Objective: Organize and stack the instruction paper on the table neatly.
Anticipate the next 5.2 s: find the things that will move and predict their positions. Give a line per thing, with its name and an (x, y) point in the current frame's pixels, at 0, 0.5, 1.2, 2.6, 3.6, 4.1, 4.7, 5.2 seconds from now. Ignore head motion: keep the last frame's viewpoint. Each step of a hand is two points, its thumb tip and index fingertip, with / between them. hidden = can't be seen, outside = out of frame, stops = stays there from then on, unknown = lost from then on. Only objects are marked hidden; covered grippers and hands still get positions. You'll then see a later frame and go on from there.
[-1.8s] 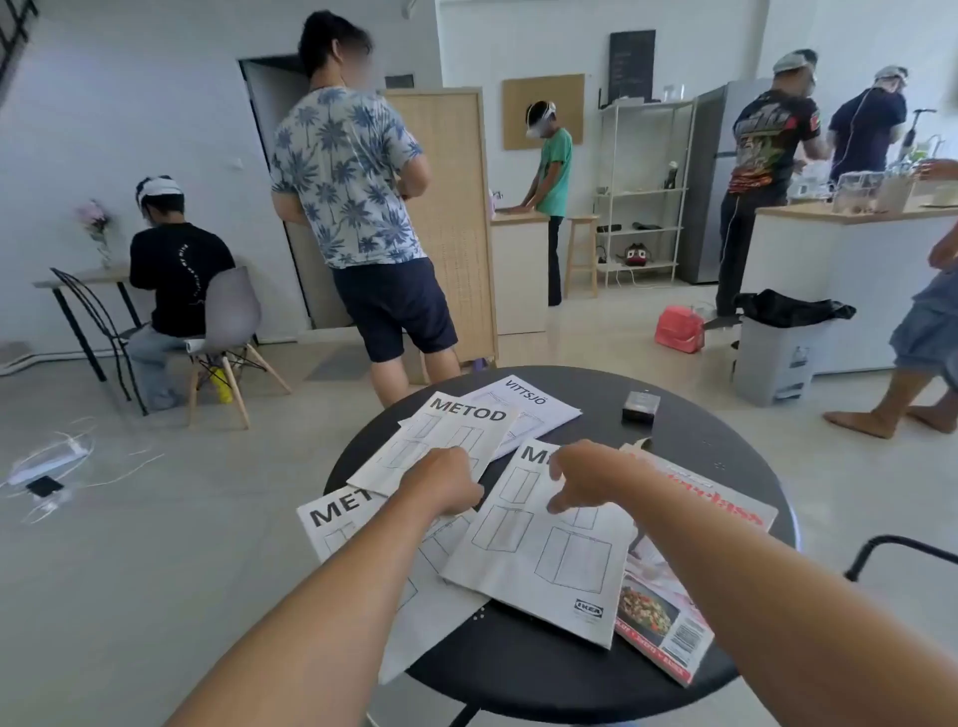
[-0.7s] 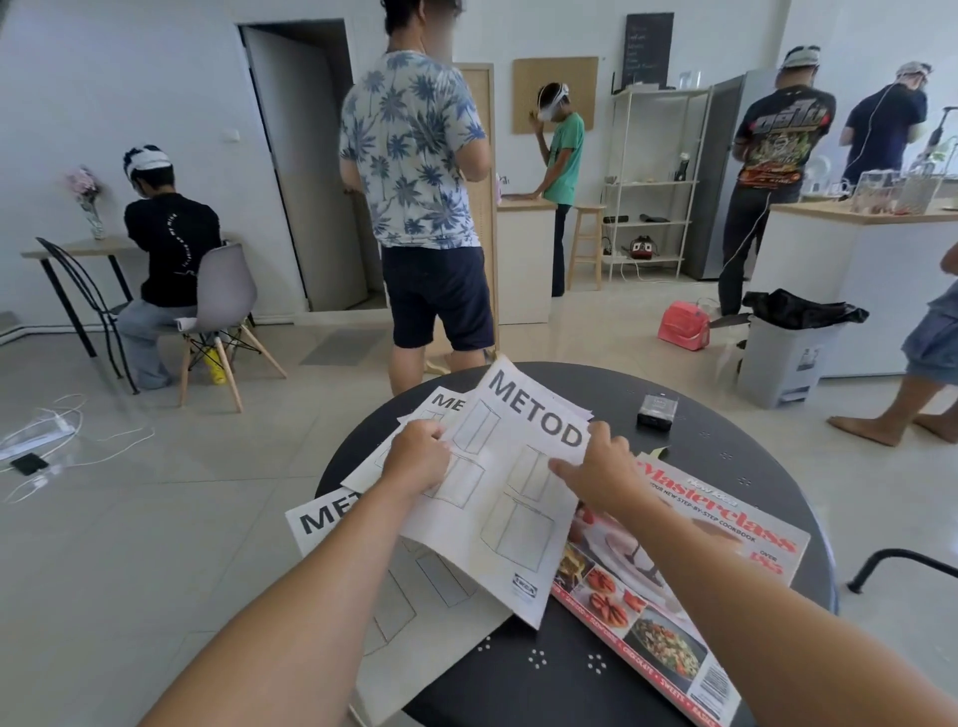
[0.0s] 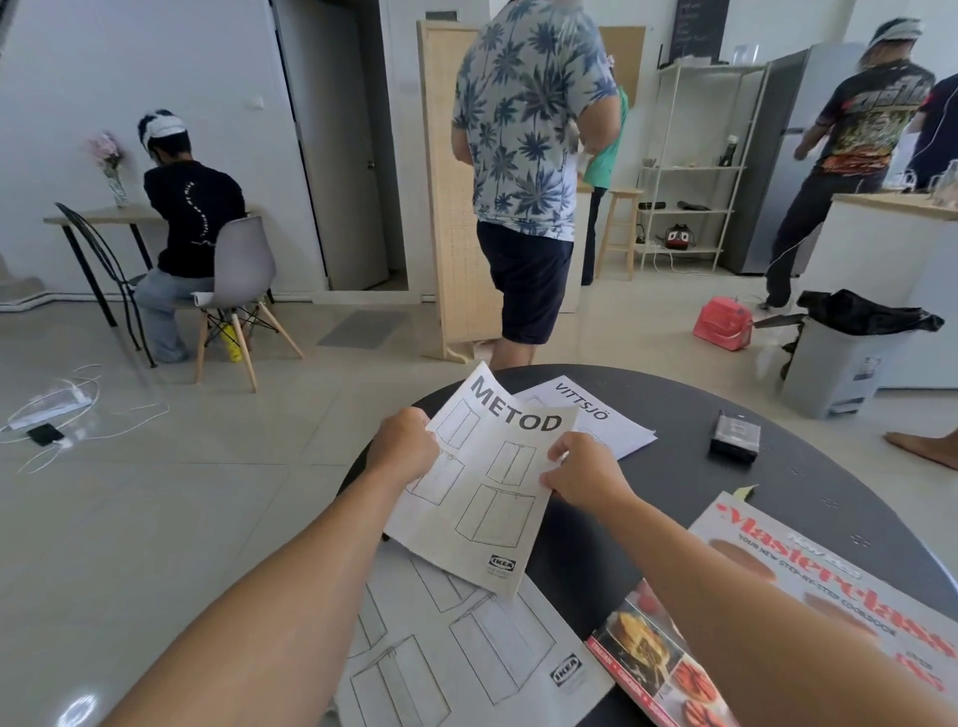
white METOD instruction booklet: (479, 477) (481, 491) (534, 469) (728, 649) (741, 633) stops
white METOD instruction booklet: (442, 637) (442, 637) (442, 637) (442, 637) (442, 637) (442, 637) outside outside
white VITTSJÖ instruction booklet: (581, 423) (581, 423) (581, 423) (581, 423) (529, 441) (511, 390) (451, 603) (431, 650)
left hand: (419, 437)/(419, 438) (415, 459)/(413, 462) (473, 438)/(474, 432) (440, 524)/(433, 535) (444, 434)/(438, 437) (415, 428)/(433, 420) (316, 567)/(291, 606) (321, 637)/(311, 665)
right hand: (552, 479)/(552, 459) (549, 489)/(559, 476) (589, 433)/(602, 444) (652, 524)/(668, 504) (523, 492)/(547, 465) (547, 437)/(563, 432) (520, 581)/(505, 558) (490, 612)/(495, 557)

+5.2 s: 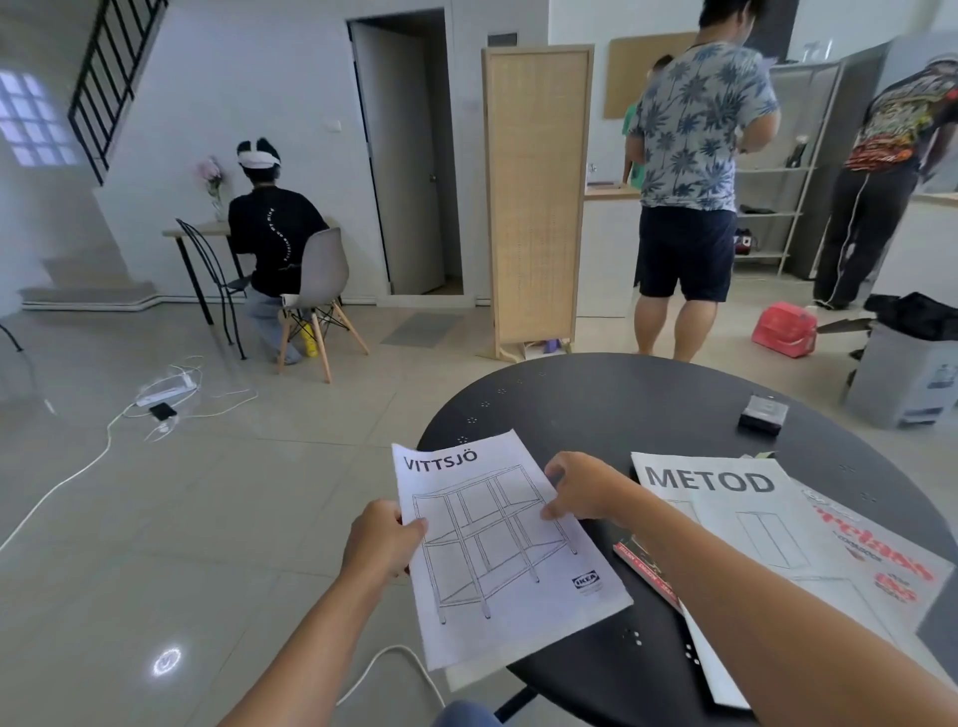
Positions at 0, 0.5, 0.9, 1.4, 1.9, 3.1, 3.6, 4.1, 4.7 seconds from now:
white METOD instruction booklet: (516, 648) (509, 579) (522, 546) (593, 530) (762, 679) (619, 549) hidden hidden hidden
white VITTSJÖ instruction booklet: (497, 537) (502, 483) (523, 451) (589, 432) (760, 551) (642, 408) (534, 379) (535, 386) (539, 406)
left hand: (418, 524)/(412, 540) (439, 460)/(438, 463) (464, 427)/(466, 433) (514, 414)/(525, 417) (638, 508)/(643, 509) (575, 391)/(580, 371) (482, 374)/(482, 350) (467, 334)/(472, 323) (474, 388)/(479, 394)
right hand: (541, 516)/(545, 483) (549, 485)/(561, 455) (567, 447)/(587, 427) (654, 415)/(648, 420) (827, 522)/(820, 525) (691, 395)/(686, 383) (585, 370)/(580, 350) (592, 343)/(590, 328) (599, 383)/(589, 374)

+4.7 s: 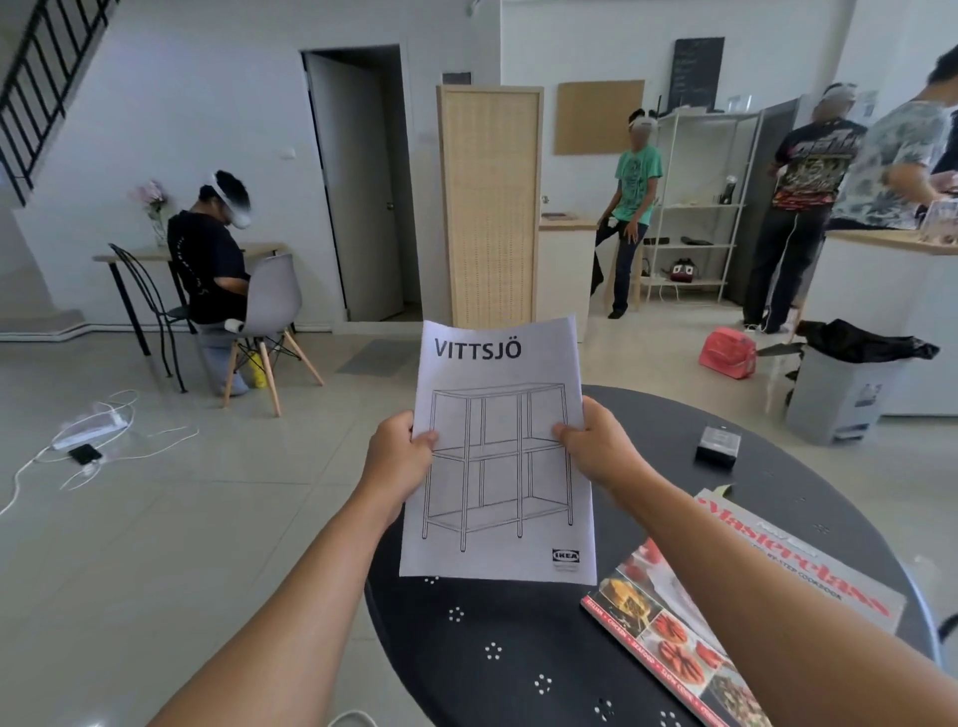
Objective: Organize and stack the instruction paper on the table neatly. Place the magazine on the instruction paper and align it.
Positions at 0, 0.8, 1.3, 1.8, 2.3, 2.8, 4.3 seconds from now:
white VITTSJÖ instruction booklet: (498, 453) (504, 485) (503, 487) (499, 498) (499, 498) (499, 498) hidden
Masterclass cooking magazine: (733, 615) (733, 615) (733, 615) (719, 620) (721, 622) (649, 530) (497, 494)
left hand: (429, 433)/(435, 439) (438, 473)/(443, 473) (482, 465)/(470, 453) (633, 545)/(622, 529) (663, 561)/(662, 568) (586, 486)/(594, 495) (434, 469)/(429, 481)
right hand: (560, 426)/(549, 415) (559, 481)/(554, 454) (588, 482)/(601, 453) (733, 603)/(769, 599) (736, 620)/(733, 555) (707, 519)/(770, 480) (547, 479)/(566, 458)

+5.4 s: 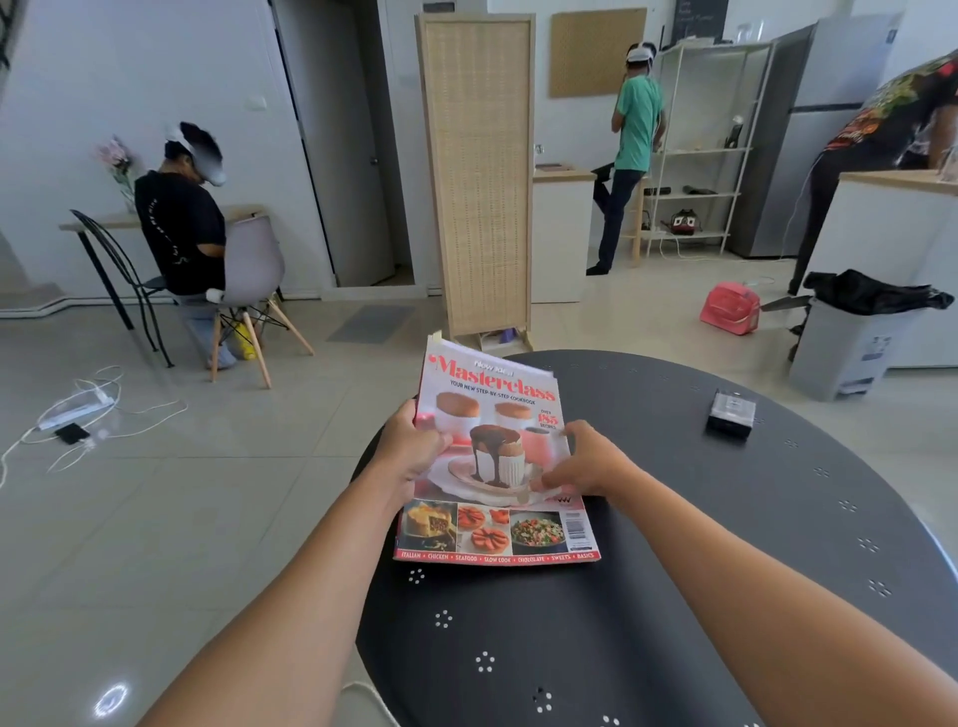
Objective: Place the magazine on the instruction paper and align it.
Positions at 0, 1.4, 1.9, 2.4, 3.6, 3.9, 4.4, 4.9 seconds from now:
Masterclass cooking magazine: (494, 457) (551, 407) (553, 405) (554, 403) (542, 420) (527, 441) (518, 442) (518, 449)
left hand: (446, 439)/(447, 413) (489, 400)/(479, 362) (488, 344)/(475, 316) (492, 336)/(450, 257) (478, 405)/(478, 402) (471, 430)/(470, 428) (472, 423)/(459, 410) (477, 436)/(465, 419)
right hand: (535, 486)/(559, 436) (606, 379)/(618, 343) (610, 344)/(631, 296) (613, 331)/(639, 256) (598, 390)/(580, 388) (575, 417)/(561, 418) (558, 424)/(565, 414) (556, 422)/(561, 397)

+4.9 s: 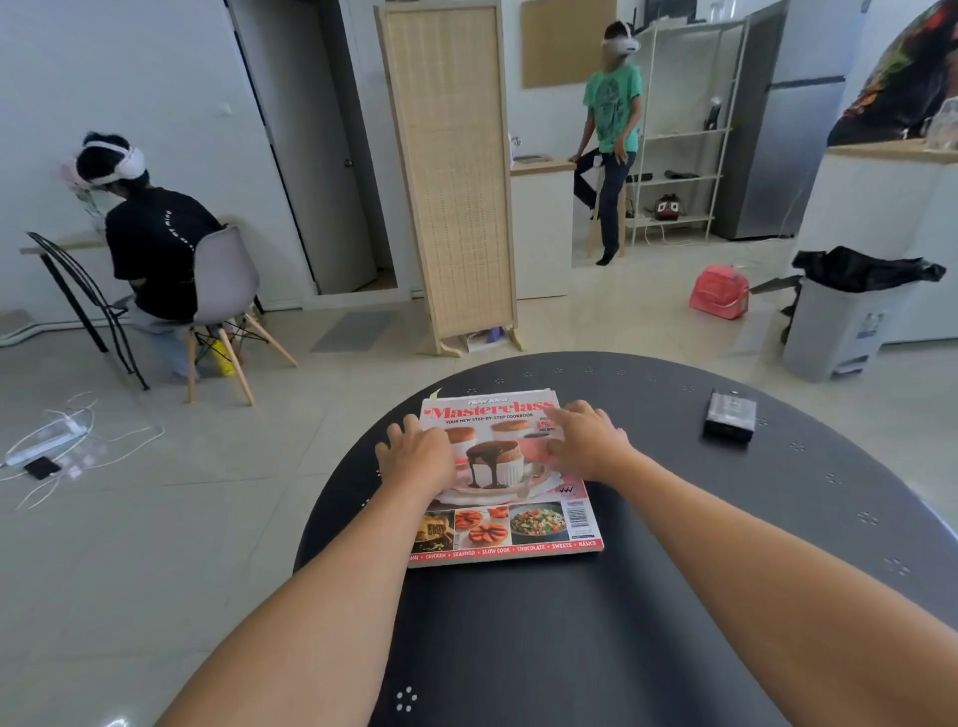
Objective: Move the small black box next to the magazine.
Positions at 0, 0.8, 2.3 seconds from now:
small black box: (730, 417) (735, 416) (614, 464)
left hand: (451, 462)/(437, 442) (550, 428)/(536, 404) (550, 437)/(543, 431)
right hand: (538, 441)/(544, 411) (727, 427)/(753, 383) (627, 497)/(611, 430)

